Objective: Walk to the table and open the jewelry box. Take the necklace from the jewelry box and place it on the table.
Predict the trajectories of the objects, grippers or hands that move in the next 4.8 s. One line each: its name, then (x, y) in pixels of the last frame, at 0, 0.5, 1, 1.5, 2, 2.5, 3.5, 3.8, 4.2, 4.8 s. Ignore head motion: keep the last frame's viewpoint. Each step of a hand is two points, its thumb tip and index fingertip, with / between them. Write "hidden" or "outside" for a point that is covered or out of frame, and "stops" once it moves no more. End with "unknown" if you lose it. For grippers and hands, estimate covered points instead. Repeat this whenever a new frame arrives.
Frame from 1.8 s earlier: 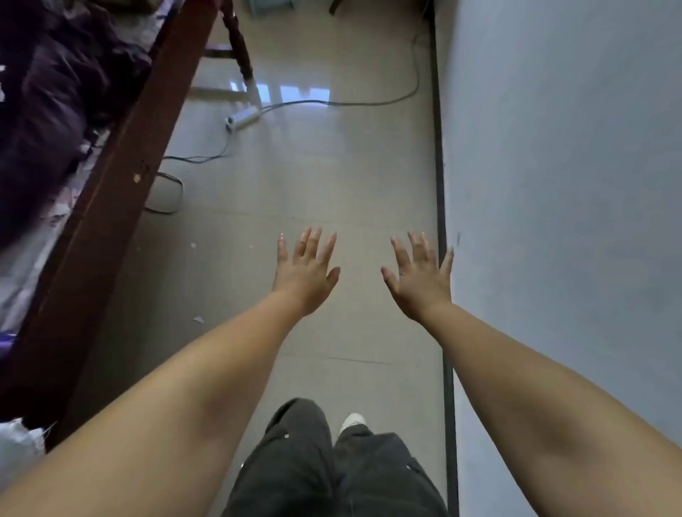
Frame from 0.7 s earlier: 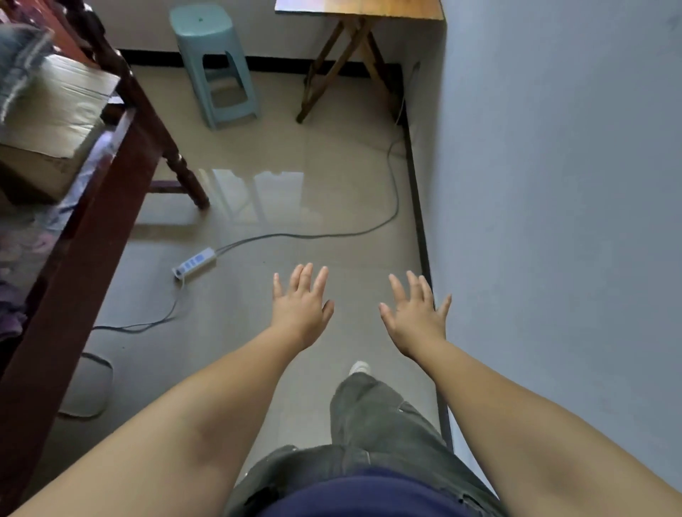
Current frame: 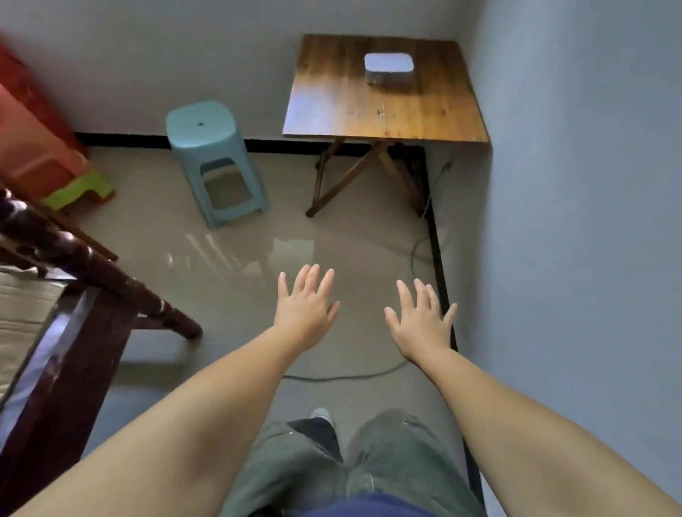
white jewelry box lid: (389, 63) (389, 63) (389, 63) (387, 66) (385, 35) (386, 57) (386, 46) stops
silver necklace with pale heart pendant: hidden hidden hidden hidden (372, 64) (372, 64) (372, 43) (372, 35) (361, 14) (326, 71)
left hand: (336, 296)/(327, 265) (359, 150)/(351, 133) (366, 89)/(357, 82) (365, 57)/(364, 66) (361, 63)/(362, 67) (365, 74)/(362, 73) (365, 74)/(363, 73) (369, 63)/(359, 56) (354, 31)/(356, 39) (331, 82)/(326, 84)
right hand: (391, 306)/(401, 281) (405, 156)/(410, 144) (396, 93)/(400, 87) (388, 86)/(387, 74) (392, 24)/(394, 27) (403, 53)/(407, 47) (365, 74)/(365, 76) (368, 44)/(368, 46) (376, 28)/(376, 24) (330, 112)/(328, 115)

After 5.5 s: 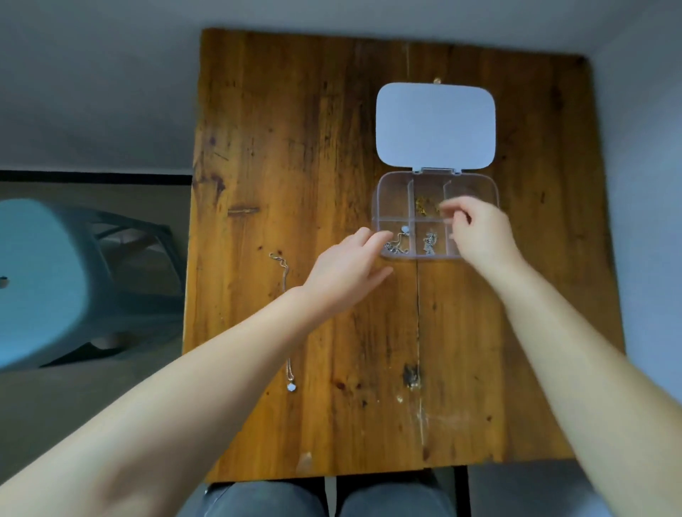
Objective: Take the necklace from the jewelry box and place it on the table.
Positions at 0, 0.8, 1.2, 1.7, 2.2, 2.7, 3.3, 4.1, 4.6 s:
gold necklace with red pendant: (422, 207) (435, 203) (394, 271) (335, 333) (339, 343) stops
thin necklace with flower pendant: (463, 208) (463, 208) (463, 208) (463, 208) (463, 208) (466, 215) (471, 226) (376, 339) (371, 340)
left hand: (387, 264)/(389, 232) (431, 222)/(429, 188) (360, 227)/(350, 255) (349, 283)/(337, 274) (379, 260)/(380, 232) (382, 251)/(380, 247) (456, 226)/(445, 255) (383, 281)/(373, 275) (382, 256)/(376, 229)
right hand: (458, 212)/(441, 204) (435, 202)/(427, 203) (419, 297)/(418, 306) (335, 374)/(329, 389) (456, 252)/(441, 253) (465, 201)/(464, 206) (502, 218)/(492, 219) (381, 397)/(378, 382) (407, 229)/(397, 225)

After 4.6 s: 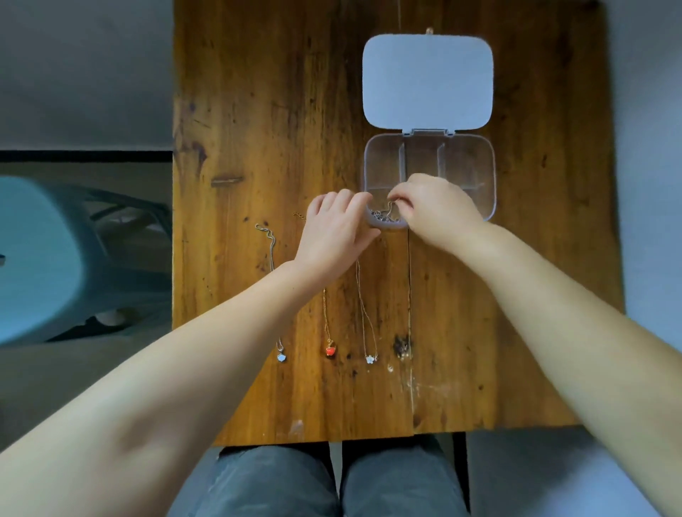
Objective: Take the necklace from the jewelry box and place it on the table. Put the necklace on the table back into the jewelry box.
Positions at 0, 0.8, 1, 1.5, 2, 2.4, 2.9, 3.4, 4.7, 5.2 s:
silver necklace with round white pendant: (386, 212) (439, 210) (457, 209) (443, 312) (436, 314) stops
silver necklace with small sparkly pendant: (423, 209) (423, 209) (423, 209) (423, 209) (423, 209) (419, 215) (415, 221) (423, 219) (501, 319) (501, 319)
left hand: (373, 225)/(365, 197) (410, 211)/(407, 184) (444, 210)/(438, 233) (447, 259)/(430, 267) (432, 261)/(437, 241) (381, 228)/(388, 215) (379, 228)/(389, 216) (393, 221)/(397, 203) (497, 266)/(500, 245) (286, 346)/(269, 339)
right hand: (398, 197)/(388, 192) (409, 192)/(413, 203) (477, 210)/(465, 209) (448, 367)/(440, 354) (454, 304)/(445, 294) (418, 215)/(405, 220) (432, 212)/(418, 213) (424, 216)/(424, 215) (524, 345)/(514, 338) (295, 282)/(284, 273)

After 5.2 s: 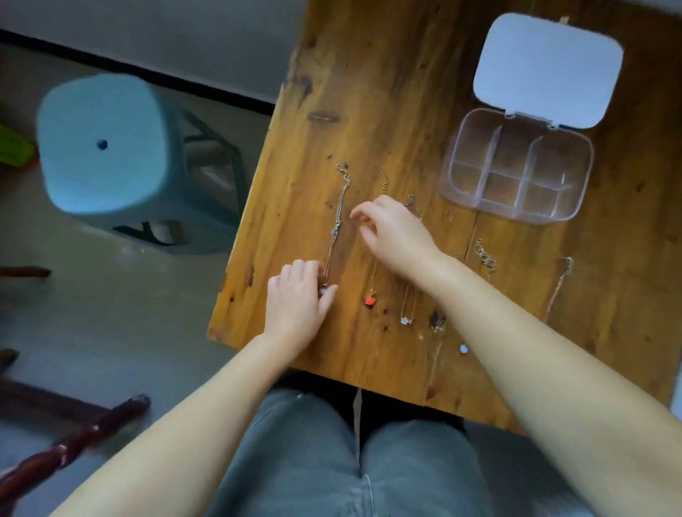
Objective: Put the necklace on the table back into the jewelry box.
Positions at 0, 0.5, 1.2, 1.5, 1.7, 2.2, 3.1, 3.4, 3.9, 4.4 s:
silver necklace with pale heart pendant: (336, 228) (337, 232) (503, 146) (487, 143) (483, 135) (473, 141) stops
gold necklace with red pendant: (374, 271) (374, 271) (374, 271) (374, 271) (374, 271) (374, 271) (484, 173) (592, 115) (512, 149) (512, 149)
silver necklace with round white pendant: (487, 267) (487, 267) (487, 267) (487, 267) (487, 267) (487, 267) (487, 267) (487, 267) (487, 267) (482, 299)
left hand: (332, 283)/(317, 273) (321, 276)/(315, 280) (453, 78)/(470, 70) (472, 124)/(481, 123) (482, 119)/(488, 119) (374, 241)/(371, 242) (443, 189)/(443, 198) (536, 121)/(533, 132) (509, 141)/(512, 150) (471, 346)/(469, 328)
right hand: (363, 223)/(353, 213) (342, 216)/(343, 223) (513, 161)/(505, 179) (541, 108)/(532, 109) (500, 123)/(490, 123) (451, 180)/(431, 180) (517, 129)/(522, 142) (646, 78)/(623, 71) (560, 123)/(563, 112) (481, 260)/(488, 255)

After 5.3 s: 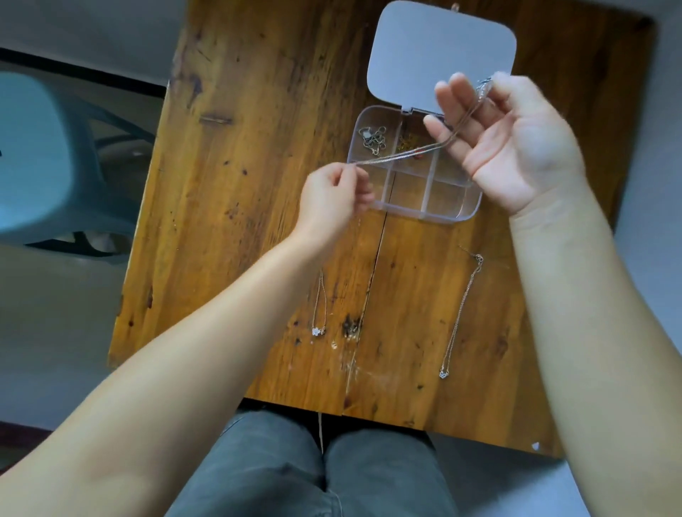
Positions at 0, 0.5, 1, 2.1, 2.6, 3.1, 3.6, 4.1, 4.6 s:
thin necklace with flower pendant: (321, 296) (321, 296) (321, 296) (321, 296) (321, 296) (318, 275) (373, 308) (554, 301) (563, 277)
silver necklace with round white pendant: (421, 150) (373, 186) stops
silver necklace with small sparkly pendant: (459, 316) (459, 316) (472, 308) (463, 165) (403, 195) stops
left hand: (349, 172)/(369, 179) (348, 194)/(368, 186) (434, 382)/(459, 367) (395, 181)/(412, 183) (380, 166)/(385, 157) (302, 229)/(324, 206) (351, 234)/(347, 236) (586, 260)/(585, 265) (568, 229)/(569, 236)
right hand: (484, 81)/(484, 87) (416, 162)/(412, 156) (474, 260)/(484, 256) (509, 104)/(511, 101) (441, 179)/(424, 172) (307, 334)/(319, 321) (393, 337)/(387, 331) (520, 373)/(517, 362) (488, 287)/(493, 279)

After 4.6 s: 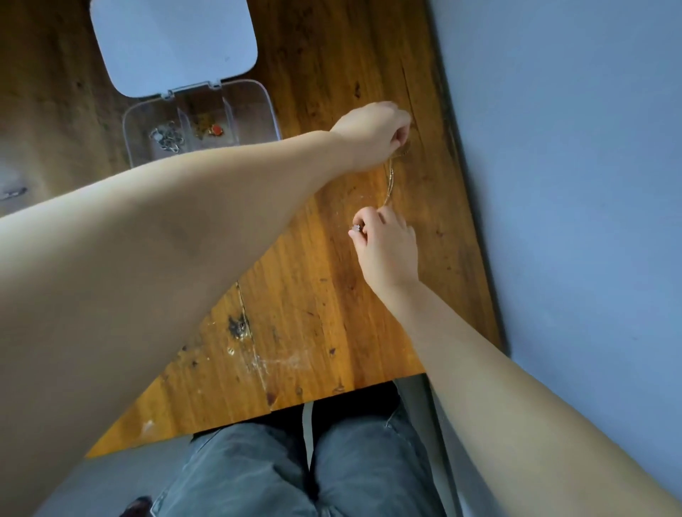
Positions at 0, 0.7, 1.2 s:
thin necklace with flower pendant: (389, 184) (421, 238) (412, 267)
left hand: (395, 132)/(402, 139) (416, 172)/(422, 176) (179, 76)/(186, 69)
right hand: (353, 226)/(358, 216) (419, 297)/(424, 293) (337, 116)/(334, 109)

